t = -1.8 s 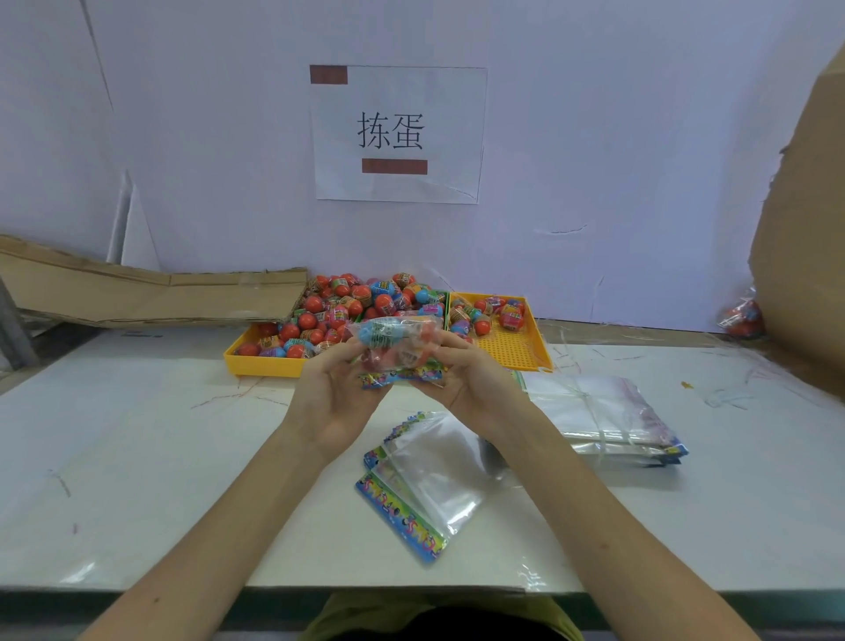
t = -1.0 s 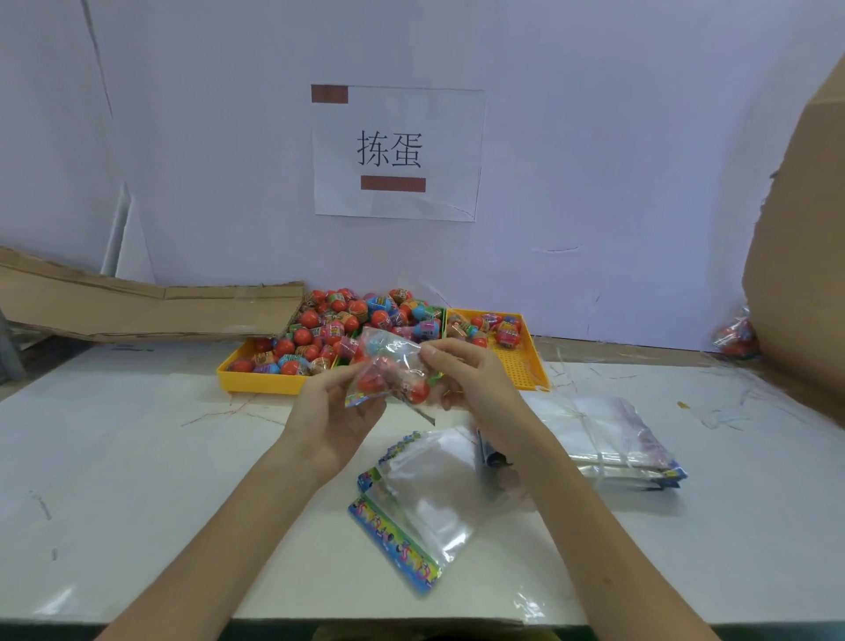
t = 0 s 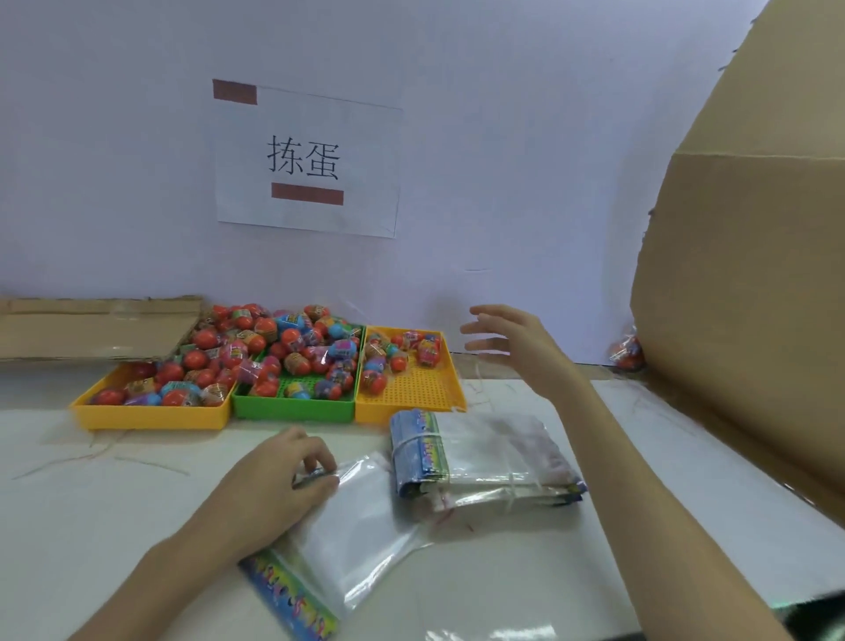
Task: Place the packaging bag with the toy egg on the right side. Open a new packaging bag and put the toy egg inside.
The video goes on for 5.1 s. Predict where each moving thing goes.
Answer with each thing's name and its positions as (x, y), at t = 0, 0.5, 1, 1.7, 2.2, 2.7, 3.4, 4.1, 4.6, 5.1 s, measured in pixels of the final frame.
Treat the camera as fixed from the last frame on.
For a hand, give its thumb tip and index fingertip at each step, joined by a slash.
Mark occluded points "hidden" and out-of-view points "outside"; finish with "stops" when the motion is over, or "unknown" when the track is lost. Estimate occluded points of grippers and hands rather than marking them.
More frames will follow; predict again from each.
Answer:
clear packaging bag with colorful header: (349, 526) (331, 525) (325, 499) (324, 402) (321, 394) (316, 397) (330, 433) (341, 483) (327, 488) (329, 493)
left hand: (340, 476)/(334, 477) (316, 458)/(318, 468) (309, 418)/(306, 403) (298, 402)/(299, 399) (287, 386)/(288, 400) (289, 389)/(261, 363) (330, 439)/(349, 409) (342, 465)/(343, 462) (341, 455)/(333, 446) (339, 453)/(343, 444)
right hand: (481, 316)/(471, 312) (360, 393)/(349, 402) (341, 426)/(345, 421) (382, 362)/(381, 355) (358, 389)/(359, 391) (351, 393)/(357, 400) (333, 420)/(331, 432) (347, 408)/(349, 437) (336, 429)/(337, 427) (342, 378)/(338, 383)

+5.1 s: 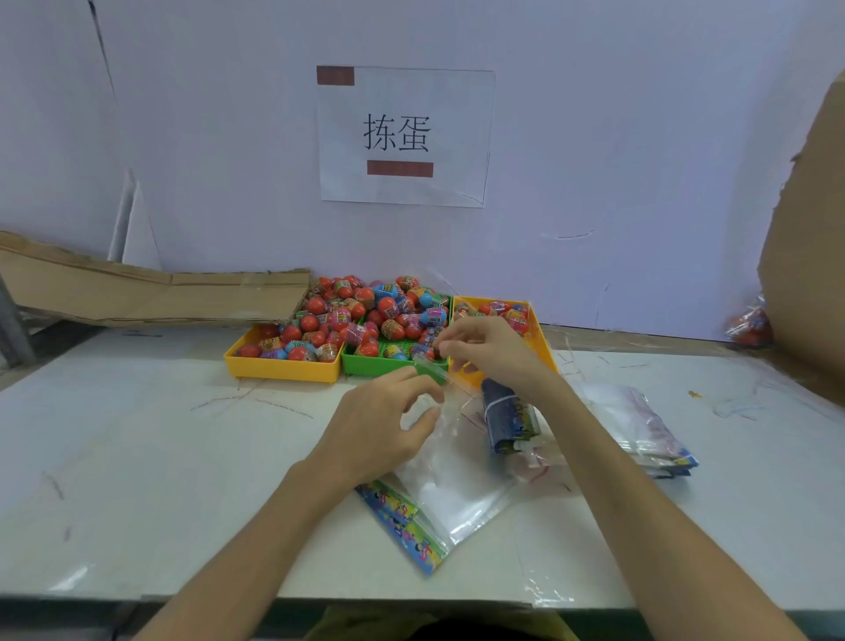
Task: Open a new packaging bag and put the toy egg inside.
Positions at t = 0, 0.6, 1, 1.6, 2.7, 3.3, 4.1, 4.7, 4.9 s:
clear packaging bag with colorful header: (429, 443) (425, 437) (422, 429) (409, 424) (421, 437) (412, 440) (396, 453) (395, 440) (396, 442)
red toy egg with dark blue wrapper: hidden hidden hidden (452, 350) (436, 404) (433, 422) (428, 426) (423, 405) (428, 407)
red toy egg with blue wrapper: hidden hidden hidden hidden (473, 383) (459, 398) (462, 407) (450, 357) (439, 375)
left hand: (439, 407)/(443, 399) (443, 405)/(436, 405) (434, 400)/(432, 396) (428, 397)/(428, 394) (418, 403)/(422, 396) (418, 408)/(427, 408) (435, 395)/(411, 413) (426, 393)/(401, 395) (429, 393)/(405, 388)
right hand: (438, 341)/(435, 345) (405, 349)/(407, 347) (410, 337)/(410, 326) (465, 344)/(461, 345) (447, 398)/(439, 390) (443, 421)/(429, 403) (470, 404)/(429, 404) (456, 364)/(453, 339) (446, 371)/(435, 359)

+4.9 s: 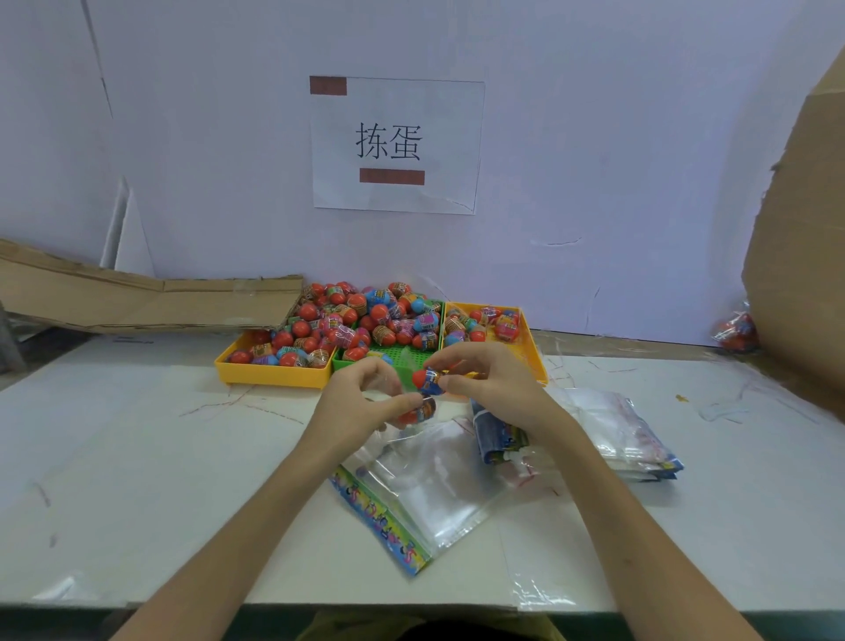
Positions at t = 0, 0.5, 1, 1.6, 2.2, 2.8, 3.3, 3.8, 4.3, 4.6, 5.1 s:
clear packaging bag with colorful header: (385, 447) (399, 459) (408, 459) (399, 468) (393, 438) (428, 400) (427, 402) (427, 419) (423, 382) (413, 373) (430, 386)
red toy egg with dark blue wrapper: (417, 412) (433, 427) (441, 424) (442, 433) (432, 396) (442, 359) (446, 389) (452, 413) (430, 389) (430, 379) (444, 392)
red toy egg with blue wrapper: (428, 381) (422, 394) (411, 407) (407, 432) (401, 396) (426, 412) (415, 413) (426, 435) (403, 388) (391, 389) (411, 399)
left hand: (418, 398)/(395, 393) (419, 406)/(410, 384) (425, 409)/(413, 389) (404, 398)/(400, 390) (390, 368)/(394, 359) (435, 394)/(422, 356) (422, 395)/(433, 378) (446, 415)/(449, 390) (422, 401)/(421, 384) (417, 391)/(420, 377) (429, 394)/(433, 390)
right hand: (435, 376)/(424, 364) (434, 384)/(419, 367) (428, 404)/(414, 381) (435, 380)/(435, 385) (438, 359)/(431, 354) (442, 350)/(443, 322) (444, 381)/(434, 328) (449, 379)/(434, 348) (433, 361)/(419, 340) (421, 366)/(412, 352) (439, 364)/(435, 347)

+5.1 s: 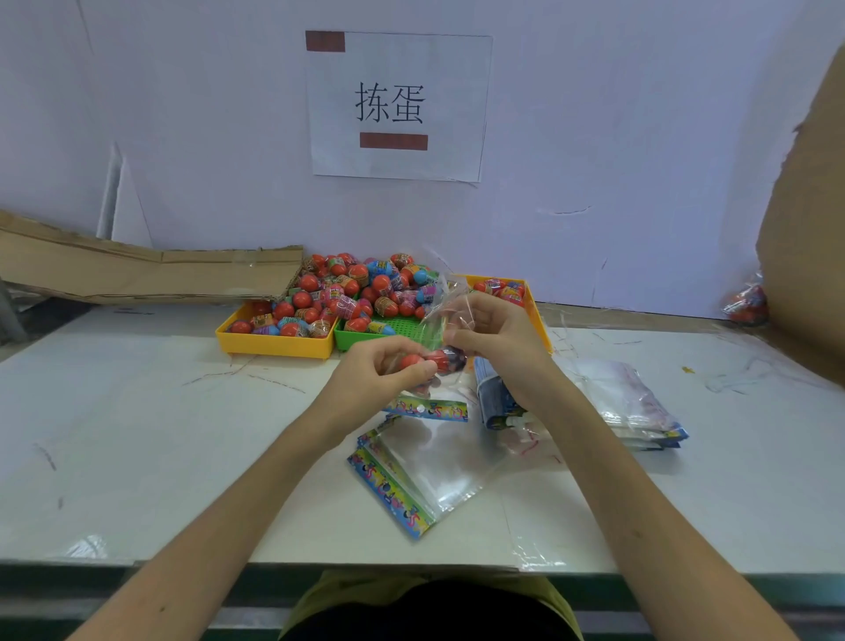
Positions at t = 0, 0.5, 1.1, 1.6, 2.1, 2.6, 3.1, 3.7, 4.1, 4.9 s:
clear packaging bag with colorful header: (433, 354) (415, 334) (421, 337) (421, 341) (416, 332) (421, 338) (417, 330) (419, 346) (404, 325) (411, 342)
red toy egg with dark blue wrapper: (448, 361) (430, 341) (431, 350) (434, 353) (435, 352) (441, 353) (429, 346) (430, 381) (420, 356) (432, 340)
red toy egg with blue wrapper: (413, 367) (402, 366) (400, 351) (409, 368) (407, 361) (410, 362) (393, 350) (396, 380) (388, 367) (433, 372)
left hand: (432, 362)/(436, 358) (414, 341)/(420, 337) (421, 358)/(420, 331) (423, 350)/(427, 340) (411, 346)/(419, 340) (418, 347)/(424, 347) (410, 343)/(409, 330) (397, 319)/(405, 324) (359, 304)/(378, 307) (388, 306)/(400, 314)
right hand: (442, 333)/(438, 315) (433, 323)/(431, 300) (434, 335)/(429, 309) (458, 304)/(449, 292) (429, 328)/(426, 327) (440, 322)/(431, 322) (428, 345)/(437, 341) (442, 323)/(445, 329) (446, 308)/(443, 309) (452, 315)/(451, 331)

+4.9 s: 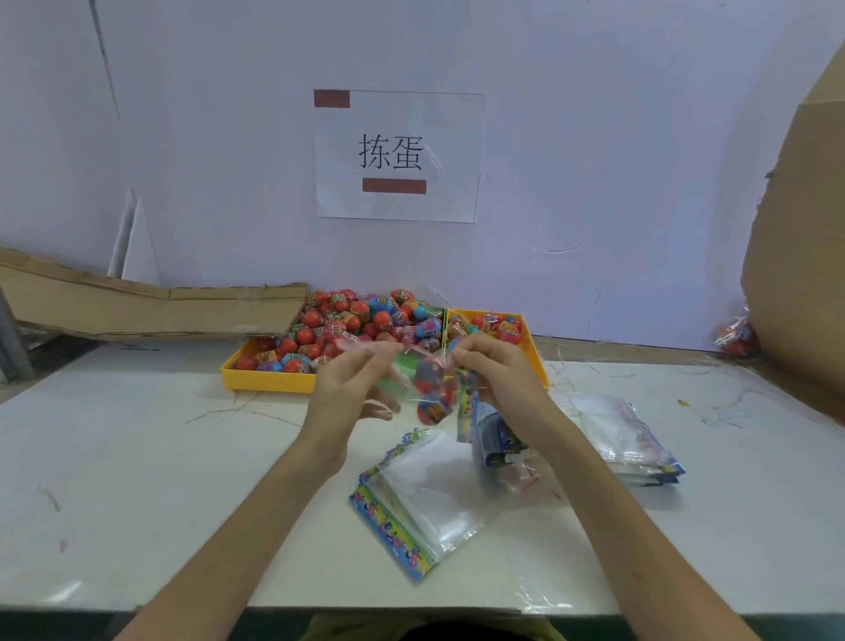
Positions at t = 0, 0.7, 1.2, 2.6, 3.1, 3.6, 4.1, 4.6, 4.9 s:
clear packaging bag with colorful header: (412, 379) (397, 368) (383, 386) (430, 375) (423, 373) (371, 346) (395, 359) (390, 347) (395, 343)
red toy egg with dark blue wrapper: (432, 377) (407, 371) (392, 386) (446, 410) (429, 404) (388, 366) (405, 386) (399, 376) (402, 366)
red toy egg with blue wrapper: (433, 408) (408, 389) (391, 412) (416, 408) (398, 405) (364, 378) (379, 389) (383, 392) (386, 394)
blue toy egg with purple wrapper: hidden hidden hidden hidden hidden (453, 347) (457, 349) (430, 253) (408, 278)
red toy egg with pink wrapper: hidden hidden hidden hidden hidden (453, 364) (460, 325) (470, 269) (448, 282)
left hand: (389, 344)/(401, 351) (346, 332)/(371, 314) (363, 337)/(382, 319) (423, 382)/(423, 399) (402, 374)/(408, 376) (361, 353)/(358, 352) (378, 362)/(377, 360) (374, 347)/(376, 339) (386, 346)/(382, 332)
right hand: (451, 352)/(450, 368) (424, 378)/(430, 395) (433, 366)/(430, 348) (432, 381)/(434, 367) (476, 331)/(465, 351) (468, 342)/(469, 336) (454, 349)/(456, 332) (447, 237)/(433, 255) (410, 259)/(406, 275)

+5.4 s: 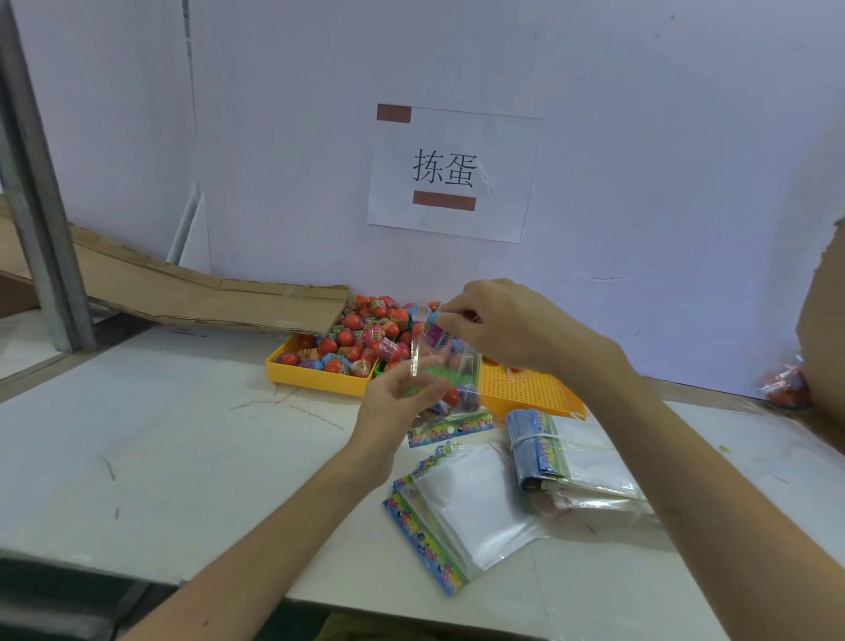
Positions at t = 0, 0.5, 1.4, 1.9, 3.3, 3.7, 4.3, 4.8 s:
clear packaging bag with colorful header: (446, 379) (447, 385) (447, 391) (447, 390) (463, 413) (461, 412) (457, 410) (453, 394)
red toy egg with dark blue wrapper: (461, 399) (463, 402) (468, 413) (468, 411) (480, 441) (477, 442) (475, 436) (467, 419)
red toy egg with blue wrapper: (430, 408) (433, 410) (439, 423) (440, 422) (448, 443) (445, 442) (441, 440) (434, 421)
blue toy egg with purple wrapper: (436, 330) (432, 330) (432, 357) (431, 357) (459, 388) (456, 392) (444, 405) (434, 377)
red toy egg with pink wrapper: hidden hidden (449, 299) (456, 329) (479, 405) (470, 421) (468, 410) (465, 384)
left hand: (447, 381)/(446, 359) (437, 358)/(453, 354) (454, 372)/(440, 356) (453, 373)/(439, 350) (461, 384)/(467, 371) (458, 383)/(467, 371) (445, 372)/(458, 369) (446, 382)/(448, 366)
right hand: (435, 308)/(462, 336) (432, 314)/(432, 319) (441, 321)/(450, 289) (449, 302)/(451, 322) (481, 387)/(473, 376) (470, 380)/(463, 369) (453, 365)/(448, 361) (446, 390)/(449, 368)

